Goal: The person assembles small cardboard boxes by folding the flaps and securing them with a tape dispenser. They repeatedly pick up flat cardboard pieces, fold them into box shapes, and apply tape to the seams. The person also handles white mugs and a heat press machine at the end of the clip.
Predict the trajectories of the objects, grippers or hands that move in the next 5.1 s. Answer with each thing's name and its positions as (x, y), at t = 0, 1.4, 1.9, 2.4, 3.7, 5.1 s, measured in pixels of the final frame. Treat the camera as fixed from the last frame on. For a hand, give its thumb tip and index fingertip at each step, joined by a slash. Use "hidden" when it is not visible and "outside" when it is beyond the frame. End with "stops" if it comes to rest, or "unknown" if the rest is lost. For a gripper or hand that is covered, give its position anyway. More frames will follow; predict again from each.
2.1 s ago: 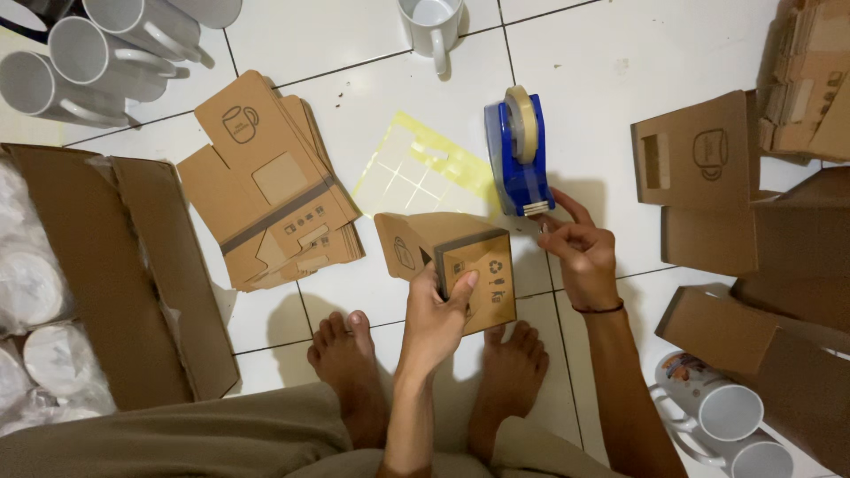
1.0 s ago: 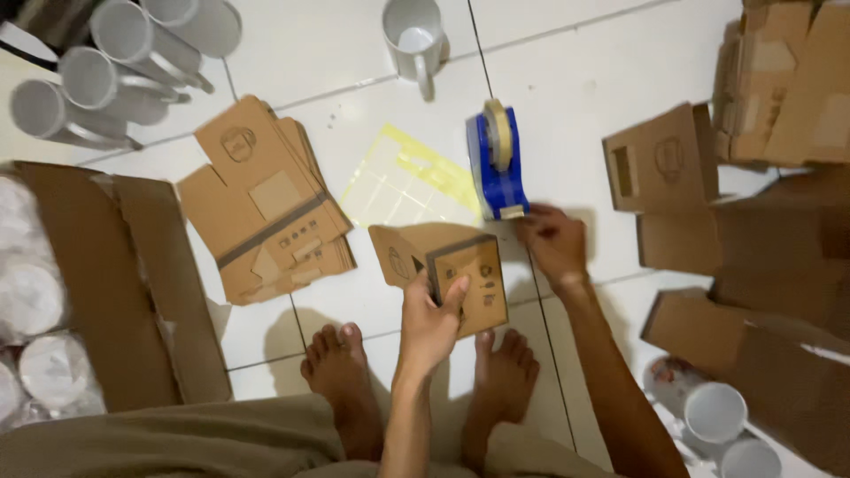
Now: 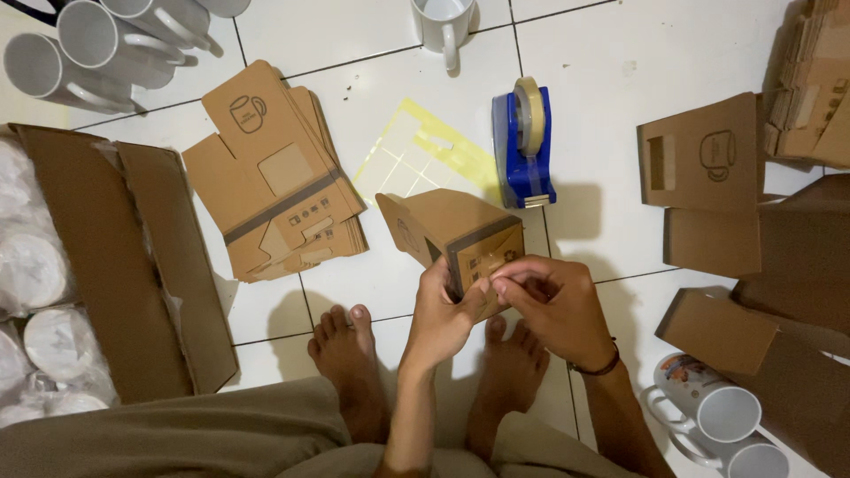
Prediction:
small brown cardboard mug box: (460, 246) (479, 243) (582, 266) (654, 283) hidden (743, 271)
small brown cardboard mug box: (270, 174) (270, 174) (270, 174) (270, 174) (263, 183) (454, 190)
left hand: (485, 286)/(491, 271) (507, 309)/(491, 275) (480, 325)/(502, 237) (517, 270)/(524, 262) (261, 219)/(209, 231) (408, 213)/(425, 210)
right hand: (499, 289)/(494, 286) (507, 337)/(503, 321) (604, 354)/(632, 300) (582, 301)/(695, 316) (322, 213)/(335, 181) (514, 256)/(567, 143)

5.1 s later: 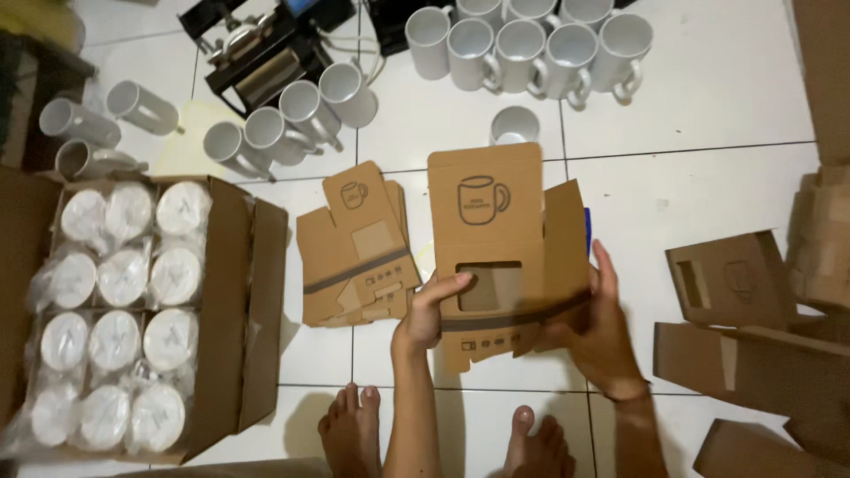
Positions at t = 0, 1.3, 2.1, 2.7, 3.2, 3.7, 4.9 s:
small brown cardboard mug box: (505, 272) (554, 307) (577, 314) (537, 357) (567, 340) (566, 355) (567, 358)
left hand: (464, 285)/(476, 286) (536, 315)/(518, 266) (581, 394)/(557, 282) (514, 340)/(534, 313) (552, 347)/(529, 290) (560, 346)/(537, 324) (554, 340)/(560, 322)
right hand: (549, 336)/(601, 250) (599, 318)/(608, 262) (550, 342)/(624, 305) (560, 347)/(601, 300) (604, 380)/(609, 297) (595, 352)/(608, 345) (577, 358)/(580, 341)

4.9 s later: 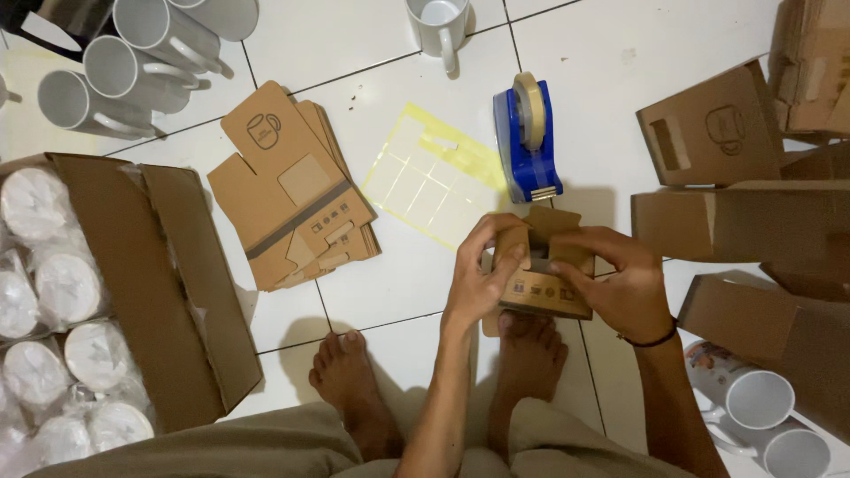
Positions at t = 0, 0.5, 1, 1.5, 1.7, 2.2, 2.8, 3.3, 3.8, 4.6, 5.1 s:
small brown cardboard mug box: (541, 270) (537, 271) (534, 275) (533, 275) (534, 276) (496, 239) (482, 223) (476, 226) (495, 231) (500, 227) (537, 227)
left hand: (524, 253)/(528, 231) (525, 262)/(519, 211) (535, 268)/(534, 222) (519, 270)/(519, 228) (527, 265)/(522, 226) (521, 275)/(481, 233) (503, 265)/(477, 240) (515, 275)/(481, 247) (527, 282)/(491, 245) (538, 285)/(497, 230) (554, 284)/(523, 223)
right hand: (551, 266)/(553, 247) (546, 277)/(542, 277) (537, 297)/(539, 291) (552, 273)/(581, 263) (557, 254)/(577, 251) (536, 324)/(554, 299) (507, 253)/(538, 233) (517, 239)/(519, 239) (533, 249)/(529, 175) (526, 249)/(531, 183) (557, 248)/(582, 183)

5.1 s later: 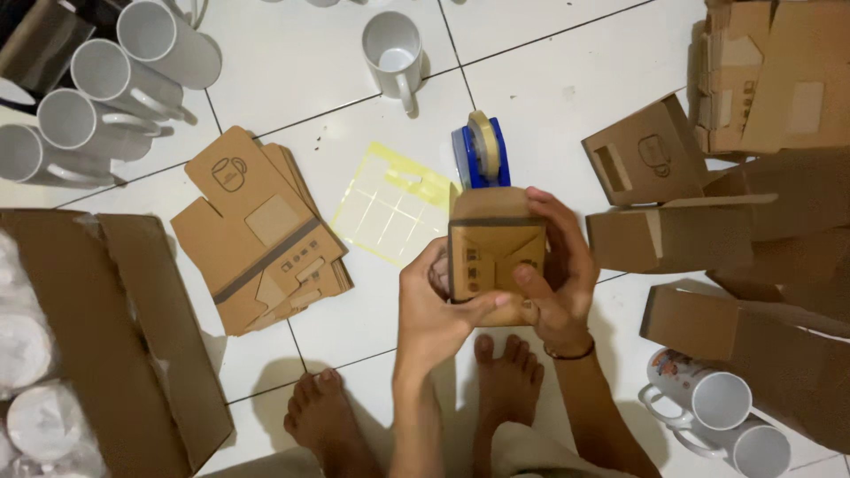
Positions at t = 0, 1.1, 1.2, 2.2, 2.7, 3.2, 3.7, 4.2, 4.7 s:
small brown cardboard mug box: (497, 255) (505, 258) (507, 259) (474, 270) (389, 256) (397, 250) (398, 248) (396, 247) (389, 238)
left hand: (516, 307)/(484, 252) (513, 296)/(488, 252) (510, 297)/(487, 250) (467, 270)/(446, 236) (397, 271)/(396, 243) (413, 264)/(413, 251) (415, 263)/(413, 251) (412, 264)/(408, 253) (408, 257)/(401, 244)
right hand: (515, 274)/(533, 212) (534, 282)/(549, 198) (534, 285)/(550, 197) (506, 271)/(516, 233) (537, 216)/(534, 206) (504, 221)/(504, 218) (502, 238)/(504, 242) (498, 234)/(502, 242) (513, 259)/(518, 257)

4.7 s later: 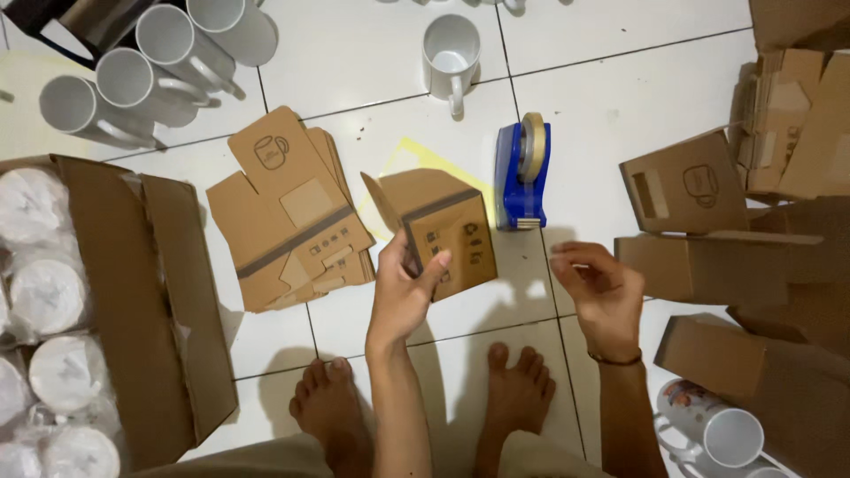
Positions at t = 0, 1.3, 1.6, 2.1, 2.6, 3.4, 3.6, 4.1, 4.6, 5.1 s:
small brown cardboard mug box: (438, 232) (438, 208) (430, 205) (440, 205) (457, 228) (609, 292) (632, 295) (621, 275) stops
small brown cardboard mug box: (288, 212) (288, 212) (288, 212) (288, 212) (288, 212) (288, 212) (288, 212) (288, 212) (285, 216) (296, 232)
left hand: (454, 253)/(449, 240) (485, 255)/(479, 276) (473, 259)/(465, 280) (485, 264)/(483, 283) (491, 288)/(470, 257) (486, 257)/(528, 259) (440, 228)/(485, 236) (421, 249)/(426, 239) (284, 263)/(227, 282) (285, 245)/(225, 267)
right hand: (549, 270)/(555, 268) (483, 272)/(483, 270) (475, 270)/(473, 272) (473, 270)/(479, 281) (517, 273)/(499, 263) (547, 347)/(677, 304) (567, 343)/(679, 322) (539, 298)/(587, 292) (344, 251)/(358, 233) (375, 261)/(374, 250)

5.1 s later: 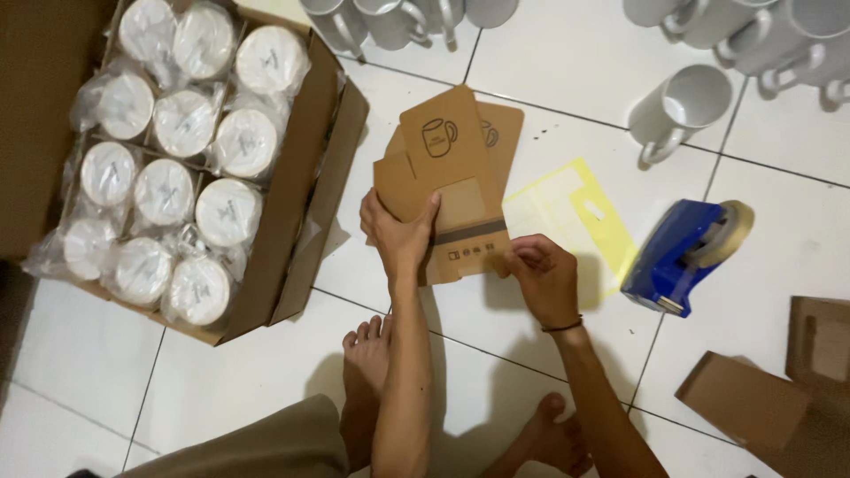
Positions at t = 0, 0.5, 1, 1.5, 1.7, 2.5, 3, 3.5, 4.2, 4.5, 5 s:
small brown cardboard mug box: (440, 197) (441, 189) (428, 185) (436, 176) (492, 182) outside outside outside (831, 409) (838, 369) outside
left hand: (441, 207)/(376, 196) (445, 217)/(369, 197) (447, 204)/(356, 197) (434, 208)/(368, 182) (481, 215)/(425, 169) outside (775, 91)/(798, 55) (554, 260)/(803, 111) (833, 398)/outside (849, 299)/(816, 224) (799, 190)/(755, 182)
right hand: (504, 263)/(509, 253) (490, 261)/(520, 233) (484, 262)/(511, 220) (505, 284)/(514, 213) (627, 287)/(569, 191) unknown

